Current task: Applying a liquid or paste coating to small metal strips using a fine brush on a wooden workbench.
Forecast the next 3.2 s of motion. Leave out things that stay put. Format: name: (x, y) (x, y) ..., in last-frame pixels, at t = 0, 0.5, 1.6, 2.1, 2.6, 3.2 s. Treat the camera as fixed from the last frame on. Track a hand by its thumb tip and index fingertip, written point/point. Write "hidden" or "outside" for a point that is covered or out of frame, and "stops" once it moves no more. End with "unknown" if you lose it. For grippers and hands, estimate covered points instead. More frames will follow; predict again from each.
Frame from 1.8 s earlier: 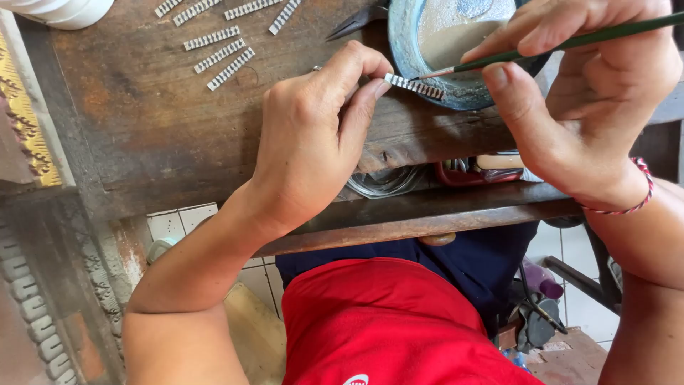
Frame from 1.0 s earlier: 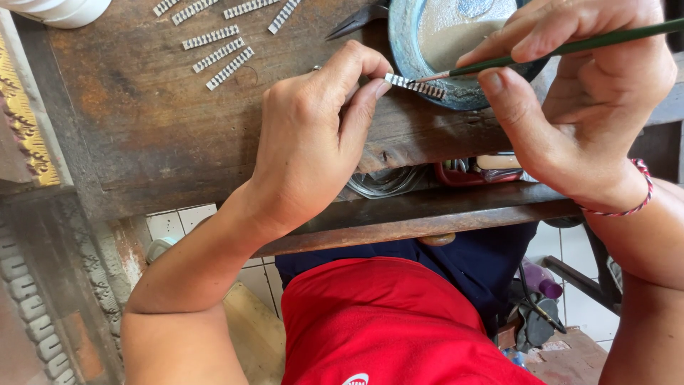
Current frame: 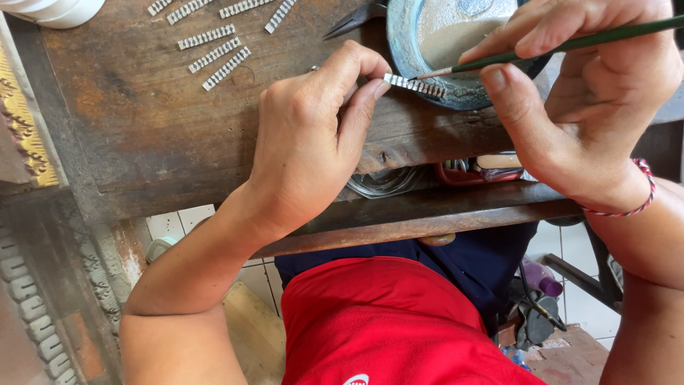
fine green-handled paintbrush: (550, 48) (550, 43) (564, 35) (556, 42) stops
right hand: (489, 59)/(542, 38) (506, 57)/(577, 26) (519, 50)/(586, 23) (497, 57)/(550, 36) (494, 63)/(548, 38) (501, 60)/(556, 35)

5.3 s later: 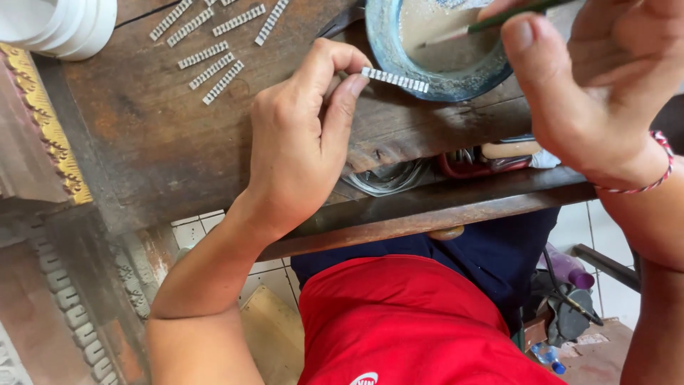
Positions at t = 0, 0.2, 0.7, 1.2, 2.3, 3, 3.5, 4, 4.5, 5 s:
fine green-handled paintbrush: (529, 11) (520, 22) (514, 23) (508, 23) (509, 21) hidden hidden (528, 6) (520, 31) (519, 33)
left hand: (356, 75)/(362, 78) (357, 80)/(366, 81) (357, 78)/(360, 82) (354, 80)/(357, 87) (356, 78)/(359, 84) (358, 85)/(364, 86) (353, 78)/(359, 83) (347, 81)/(355, 90) stops
right hand: (520, 17)/outside (494, 33)/outside (477, 35)/outside (463, 41)/outside (464, 41)/outside unknown

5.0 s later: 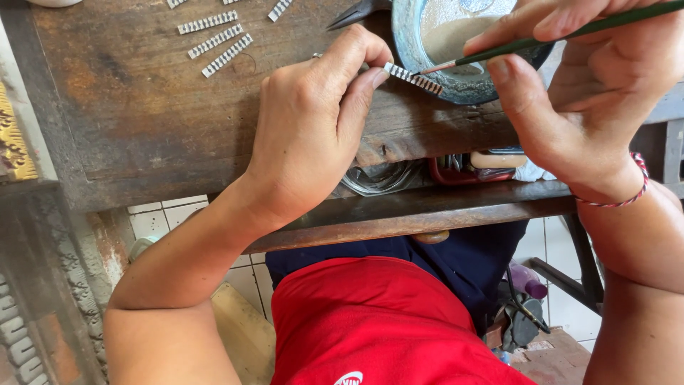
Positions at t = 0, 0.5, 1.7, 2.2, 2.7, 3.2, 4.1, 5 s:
small segmented metal strip: (413, 78) (413, 78) (415, 74) (415, 73) (413, 70) (410, 70) (404, 62) (406, 63)
fine green-handled paintbrush: (552, 37) (550, 37) (552, 34) (559, 33) (560, 44) (553, 48) (552, 145) (554, 75)
left hand: (374, 67)/(379, 73) (374, 69)/(379, 72) (378, 64)/(383, 71) (379, 62)/(382, 73) (376, 62)/(377, 70) (372, 64)/(373, 73) (366, 59)/(363, 71) (368, 60)/(369, 70)
right hand: (497, 51)/(561, 27) (501, 51)/(563, 28) (520, 49)/(584, 11) (522, 49)/(587, 14) (506, 60)/(587, 32) (515, 58)/(588, 43) (476, 95)/(483, 114) (492, 73)/(543, 69)

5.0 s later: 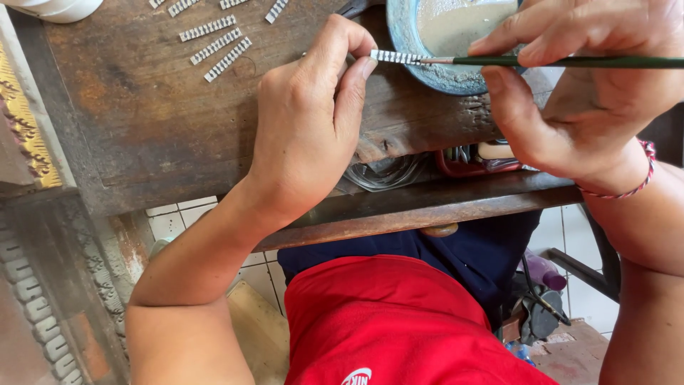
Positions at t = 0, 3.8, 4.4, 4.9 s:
fine green-handled paintbrush: (554, 61) (560, 21) (568, 31) (565, 33)
right hand: (490, 62)/(542, 55) (506, 34)/(573, 8) (498, 43)/(554, 28) (495, 44)/(558, 26)

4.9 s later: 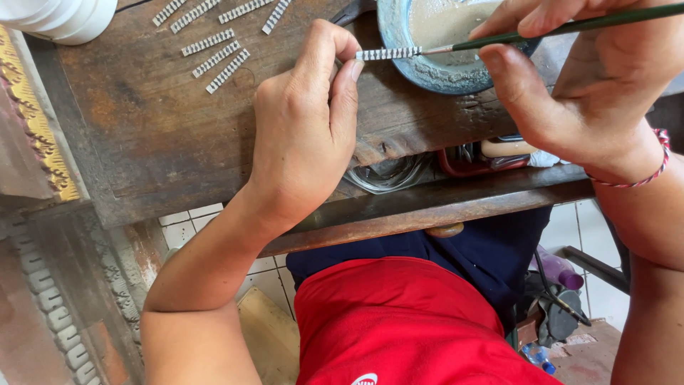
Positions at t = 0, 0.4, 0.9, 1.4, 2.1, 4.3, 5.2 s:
small segmented metal strip: (388, 53) (388, 53) (389, 53) (390, 55) (389, 56) (387, 37) (383, 36)
fine green-handled paintbrush: (554, 30) (551, 30) (552, 32) (551, 41) (546, 40) (551, 27) (530, 87)
left hand: (346, 61)/(351, 67) (346, 61)/(350, 67) (348, 62)/(350, 67) (349, 61)/(351, 66) (349, 64)/(351, 68) (367, 74)/(358, 94) (364, 78)/(359, 94)
right hand: (486, 44)/(546, 24) (484, 45)/(546, 22) (488, 53)/(578, 11) (485, 52)/(528, 37) (477, 44)/(530, 35) (497, 27)/(512, 25) (460, 61)/(487, 70)

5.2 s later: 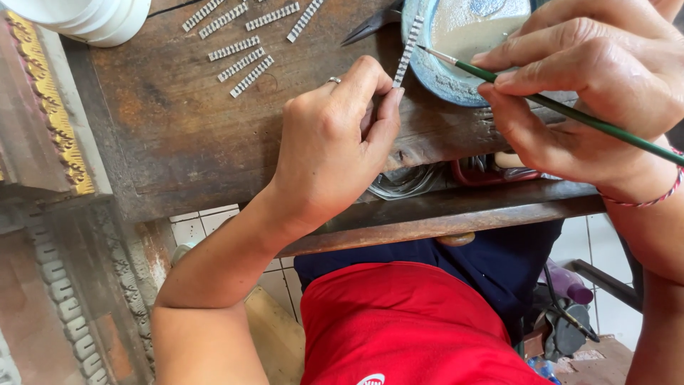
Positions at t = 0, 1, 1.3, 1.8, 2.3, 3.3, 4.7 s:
fine green-handled paintbrush: (554, 105) (551, 102) (553, 97) (552, 96) (553, 96) (558, 92) (559, 89)
right hand: (484, 77)/(510, 87) (480, 76)/(498, 84) (484, 73)/(508, 76) (488, 64)/(502, 78) (487, 64)/(502, 77) (489, 64)/(512, 70) (492, 64)/(517, 67)

